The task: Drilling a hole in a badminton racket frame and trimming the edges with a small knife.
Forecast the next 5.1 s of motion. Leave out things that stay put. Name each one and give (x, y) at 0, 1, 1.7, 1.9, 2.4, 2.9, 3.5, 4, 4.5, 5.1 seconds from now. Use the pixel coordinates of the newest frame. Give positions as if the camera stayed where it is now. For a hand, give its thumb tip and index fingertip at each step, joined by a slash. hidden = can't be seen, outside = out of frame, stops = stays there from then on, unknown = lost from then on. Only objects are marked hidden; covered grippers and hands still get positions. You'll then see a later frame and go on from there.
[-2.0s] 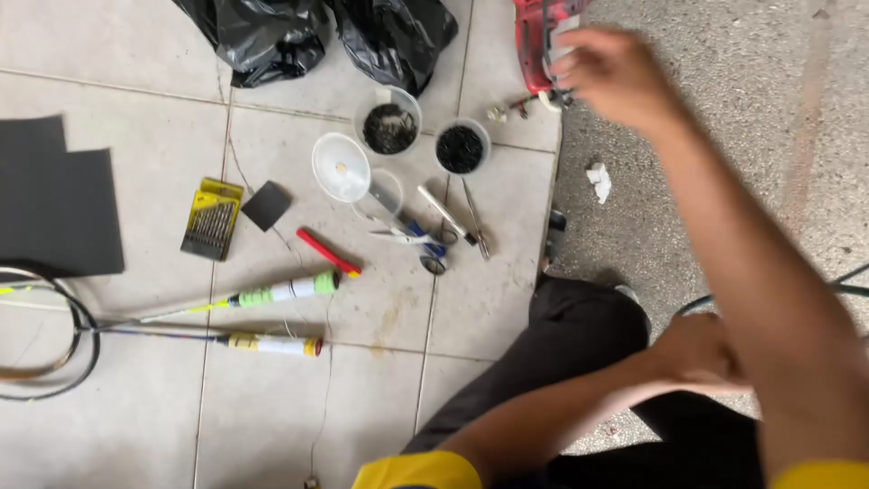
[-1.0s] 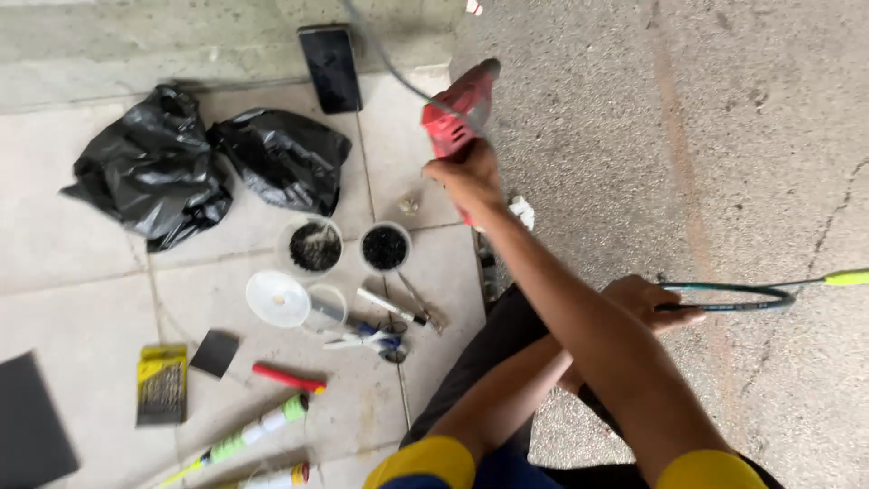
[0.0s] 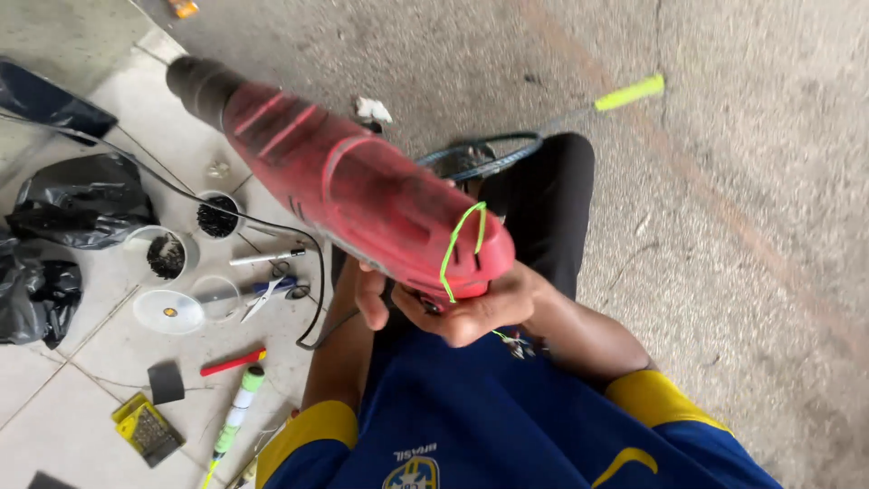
red electric drill: (360, 190) (637, 175) (639, 175) (634, 177) (645, 193) (742, 295) (606, 281) (591, 297) (558, 269) (558, 273)
teal badminton racket with neon grip: (505, 149) (439, 175) (442, 195) (437, 199) (417, 227) (442, 167) (460, 148) (457, 141) (452, 142) (451, 146)
left hand: (443, 272)/(424, 243) (444, 209)/(424, 177) (460, 223)/(456, 216) (434, 271)/(410, 239) (418, 273)/(421, 276) (473, 190)/(441, 191) (449, 193)/(427, 203) (449, 188)/(429, 204) stops
right hand: (475, 322)/(453, 300) (621, 270)/(581, 202) (625, 265)/(587, 200) (620, 268)/(584, 205) (637, 280)/(602, 208) (779, 264)/(744, 227) (614, 352)/(614, 348) (616, 336)/(600, 325) (575, 341)/(564, 316) (569, 345)/(561, 313)

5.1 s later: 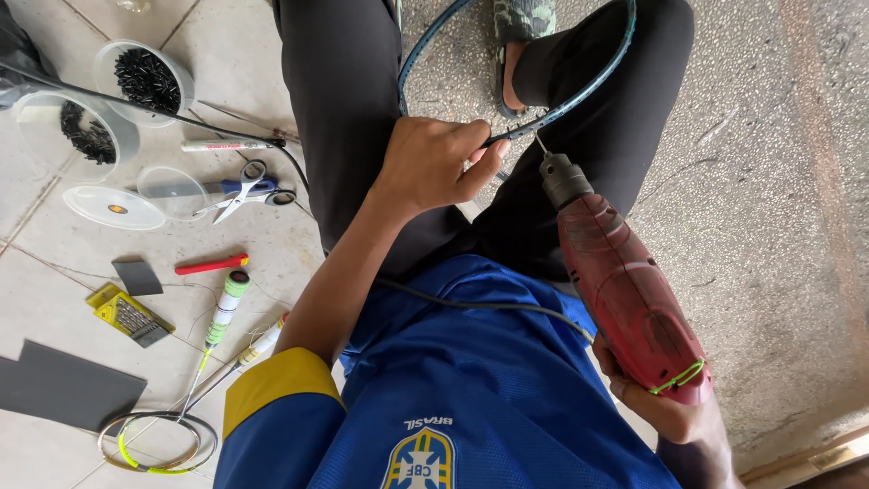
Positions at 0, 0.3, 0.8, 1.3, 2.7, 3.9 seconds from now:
red electric drill: (625, 285) (622, 286) (615, 268) (603, 256) (611, 273) (604, 253)
teal badminton racket with neon grip: (523, 54) (521, 52) (512, 53) (506, 54) (508, 69) (506, 70)
right hand: (610, 379)/(611, 332) (607, 377)/(608, 328) (594, 343)/(607, 295) (597, 350)/(590, 321) (604, 358)/(593, 334) (601, 350)/(591, 323)

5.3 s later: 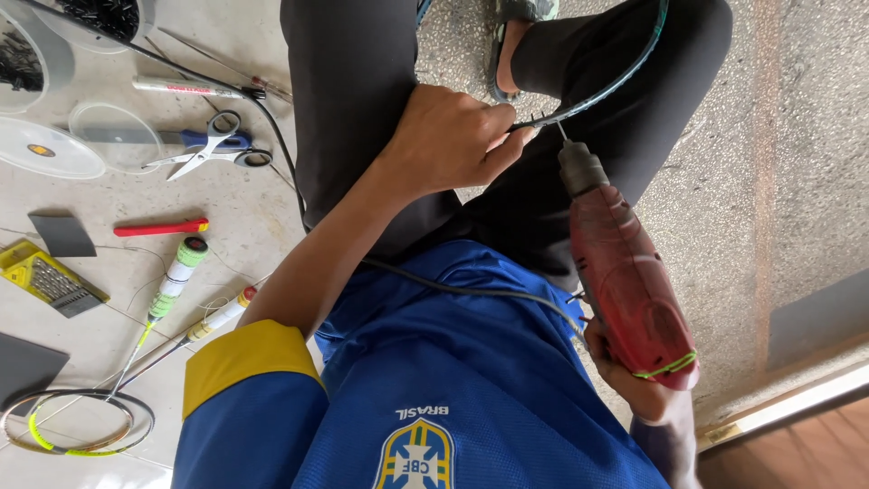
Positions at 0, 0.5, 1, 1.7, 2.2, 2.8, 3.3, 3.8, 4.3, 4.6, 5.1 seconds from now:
red electric drill: (622, 272) (618, 249) (617, 244) (616, 250) (609, 266) (620, 267) (619, 242) (624, 245) (615, 244) (613, 263) (600, 260)
right hand: (605, 333)/(607, 309) (597, 320)/(605, 296) (590, 334)/(598, 303) (588, 332)/(599, 305) (591, 349)/(585, 330) (632, 316)/(615, 299) (584, 339)/(583, 318) (592, 329)/(596, 325) (592, 331)/(599, 316) (591, 345)/(590, 323) (588, 346)/(585, 336)

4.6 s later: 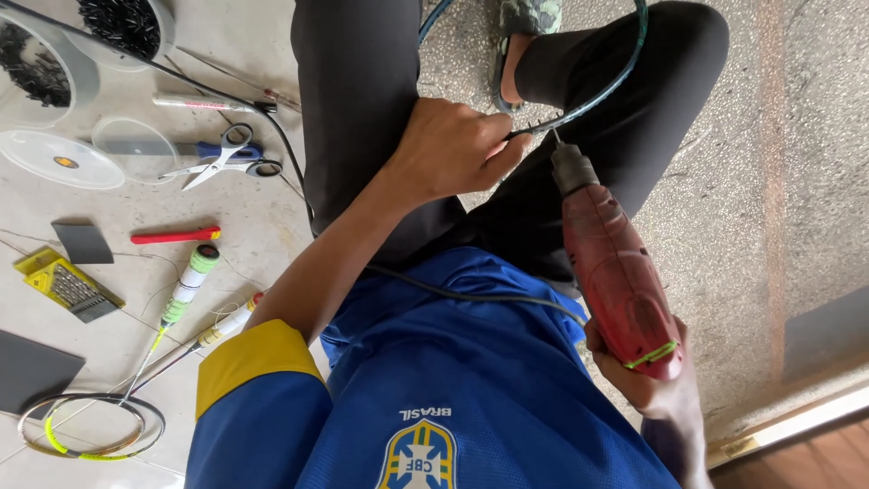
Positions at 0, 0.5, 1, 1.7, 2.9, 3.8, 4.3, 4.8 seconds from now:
red electric drill: (615, 269) (602, 266) (635, 266) (613, 249) (710, 349) (251, 33) outside outside
teal badminton racket with neon grip: (534, 48) (534, 51) (535, 50) (533, 54) (575, 66) outside outside (83, 227)
left hand: (525, 137)/(478, 153) (526, 137)/(479, 152) (520, 142)/(480, 153) (526, 139)/(479, 155) (539, 143)/(552, 80) outside outside/(63, 433) (83, 366)/(111, 398)
right hand: (594, 351)/(593, 328) (591, 351)/(588, 341) (598, 348)/(597, 340) (596, 336)/(595, 312) (660, 440)/(655, 380) (296, 133)/(292, 15) outside (234, 31)/(227, 16)

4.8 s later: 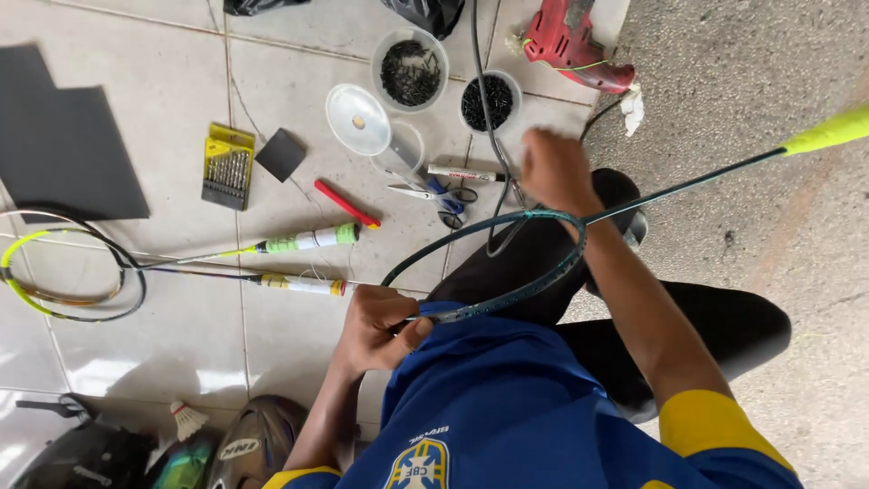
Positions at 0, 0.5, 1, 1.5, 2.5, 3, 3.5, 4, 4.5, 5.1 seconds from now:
teal badminton racket with neon grip: (509, 258) (617, 356) (847, 427) (748, 362) (724, 347) (703, 333) (681, 315) (680, 305) (682, 310) (687, 306)
thin metal awl: (516, 190) (534, 157) outside (719, 467) (722, 435) (711, 424) (686, 398) (679, 390) (649, 401) (691, 427)
left hand: (435, 323)/(394, 342) (530, 427)/(472, 431) (753, 462)/(706, 437) (692, 401)/(659, 373) (686, 397)/(647, 370) (666, 385)/(630, 361) (641, 370)/(608, 350) (632, 363)/(602, 345) (627, 364)/(607, 341) (634, 363)/(609, 340)
right hand: (526, 154)/(532, 146) (514, 177)/(521, 165) outside (678, 471)/(691, 453) (671, 448)/(685, 425) (661, 439)/(672, 415) (641, 413)/(643, 394) (637, 406)/(637, 385) (608, 414)/(605, 409) (628, 416)/(630, 424)

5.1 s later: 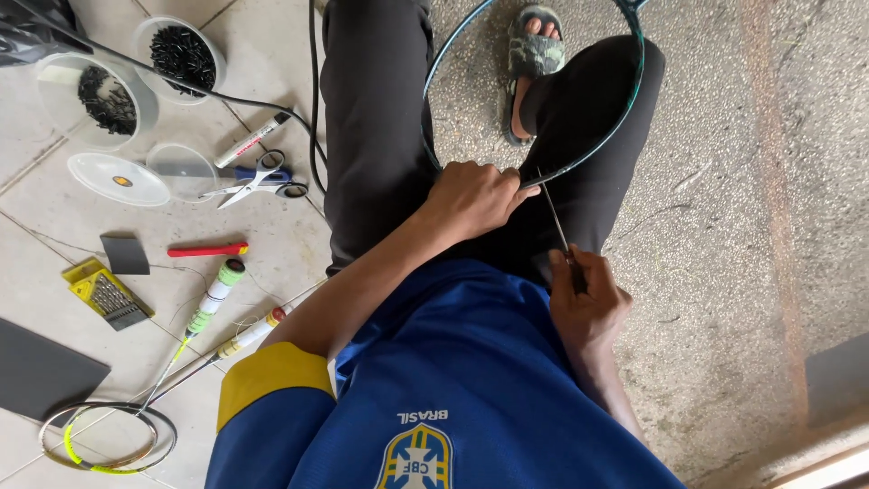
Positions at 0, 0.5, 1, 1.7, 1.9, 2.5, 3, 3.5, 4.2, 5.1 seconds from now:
teal badminton racket with neon grip: (540, 79) (546, 81) (564, 126) (19, 397) outside (11, 404) (36, 380) (34, 366) (67, 345) (778, 95)
thin metal awl: (561, 231) (558, 235) (687, 252) (348, 239) (273, 237) (291, 257) stops
scissors with dark handles: (261, 181) (261, 181) (261, 181) (261, 181) (261, 181) (261, 181) (271, 195) (290, 231) stops
blue-handled flat blade: (231, 173) (231, 173) (231, 173) (231, 173) (231, 173) (231, 173) (231, 173) (243, 182) (535, 256) (736, 198)
left hand: (531, 191)/(500, 185) (531, 197)/(498, 197) (546, 217)/(509, 206) outside outside (34, 476)/(57, 486) (49, 447)/(64, 460) (52, 431)/(70, 445) (106, 426)/(117, 436) (590, 107)/(607, 83)
right hand: (559, 252)/(567, 259) (569, 265)/(556, 275) (672, 281)/(626, 304) (339, 257)/(337, 247) (289, 237)/(293, 236) (251, 177)/(249, 177) (248, 206)/(242, 184) (255, 214)/(242, 195) (501, 323)/(509, 326) (673, 224)/(667, 224)

